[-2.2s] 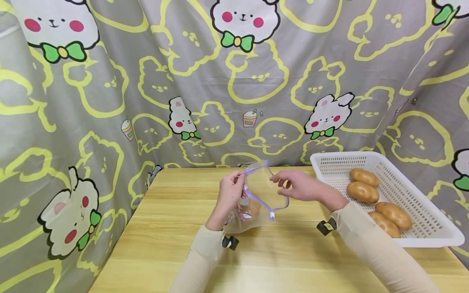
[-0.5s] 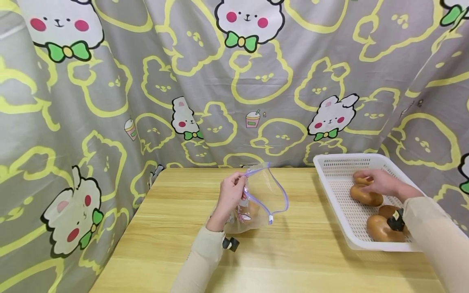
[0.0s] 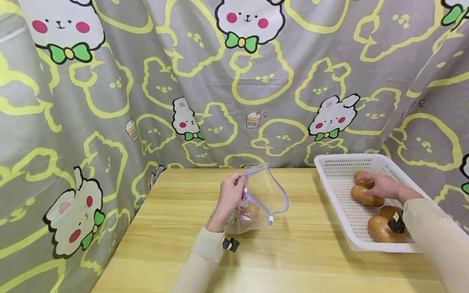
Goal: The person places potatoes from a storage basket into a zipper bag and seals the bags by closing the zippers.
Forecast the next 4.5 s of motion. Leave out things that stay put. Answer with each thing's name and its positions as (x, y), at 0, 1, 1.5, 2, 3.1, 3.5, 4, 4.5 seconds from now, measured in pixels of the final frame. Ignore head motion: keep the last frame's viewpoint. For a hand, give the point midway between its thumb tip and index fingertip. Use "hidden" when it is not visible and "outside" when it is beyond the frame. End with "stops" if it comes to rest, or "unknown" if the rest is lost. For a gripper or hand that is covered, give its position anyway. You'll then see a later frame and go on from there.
brown potato: (367, 196) (366, 198) (364, 199) (362, 197) (338, 179) (323, 180) (307, 184) (296, 186)
right hand: (361, 189) (362, 191) (360, 195) (358, 194) (335, 179) (321, 179) (305, 184) (293, 186)

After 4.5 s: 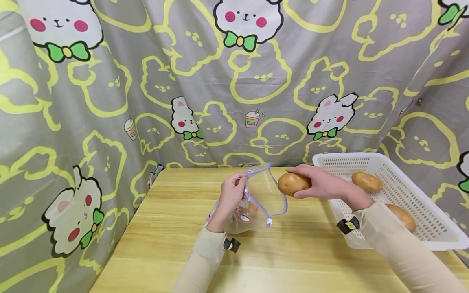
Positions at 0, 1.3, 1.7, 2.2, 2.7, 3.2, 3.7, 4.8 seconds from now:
brown potato: (294, 185) (272, 195) (268, 196) (265, 199) (264, 200) (259, 203) stops
right hand: (291, 185) (269, 194) (266, 197) (267, 201) (263, 199) (271, 192) (300, 178) (351, 172)

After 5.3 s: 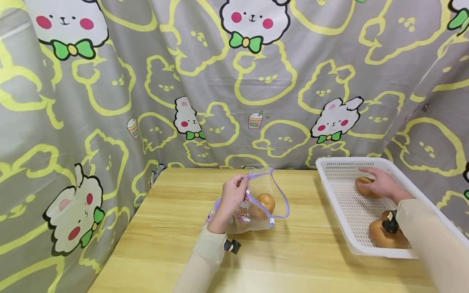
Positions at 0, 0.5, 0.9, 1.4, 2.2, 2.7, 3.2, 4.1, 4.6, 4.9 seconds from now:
brown potato: (369, 187) (369, 187) (368, 188) (364, 191) (361, 194) (354, 187) (340, 183) (313, 191) (296, 194) (287, 196)
right hand: (361, 179) (364, 183) (366, 184) (363, 187) (358, 190) (351, 183) (337, 181) (311, 189) (293, 193) (284, 194)

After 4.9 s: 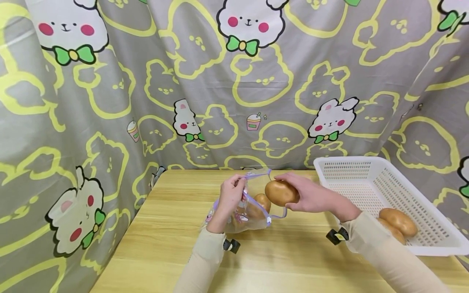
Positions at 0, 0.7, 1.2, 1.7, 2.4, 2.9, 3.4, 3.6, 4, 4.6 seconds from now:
brown potato: (281, 193) (269, 197) (263, 194) (261, 192) (260, 191) (260, 189) (255, 190) (254, 190) stops
right hand: (281, 193) (268, 198) (264, 195) (262, 194) (261, 193) (260, 190) (263, 191) (263, 191) (275, 190) (320, 189)

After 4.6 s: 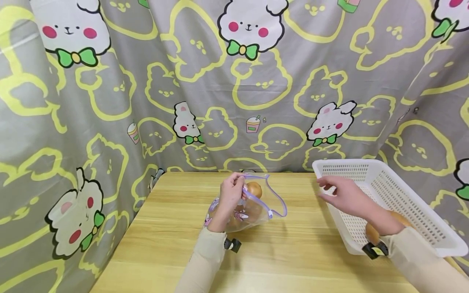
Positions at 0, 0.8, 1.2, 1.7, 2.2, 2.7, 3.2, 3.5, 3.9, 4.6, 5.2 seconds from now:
brown potato: (380, 234) (380, 234) (380, 234) (382, 233) (380, 233) (376, 234) (375, 232) (375, 228) (374, 220) (351, 204) (316, 197)
right hand: (319, 191) (360, 212) (371, 220) (375, 226) (375, 230) (370, 230) (370, 230) (370, 225) (368, 216) (345, 203) (312, 194)

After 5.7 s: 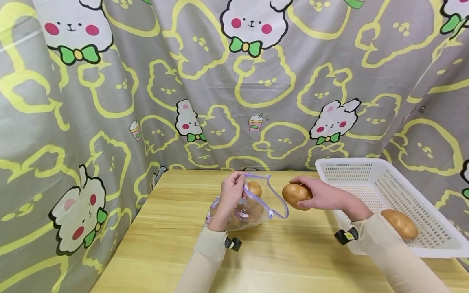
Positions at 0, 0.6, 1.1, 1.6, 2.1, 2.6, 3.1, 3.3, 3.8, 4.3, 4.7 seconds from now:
brown potato: (298, 196) (281, 198) (274, 197) (269, 195) (266, 194) (265, 192) (267, 200) stops
right hand: (293, 195) (278, 197) (271, 197) (268, 195) (266, 194) (268, 194) (268, 194) (269, 193) (278, 192) (316, 193) (349, 199)

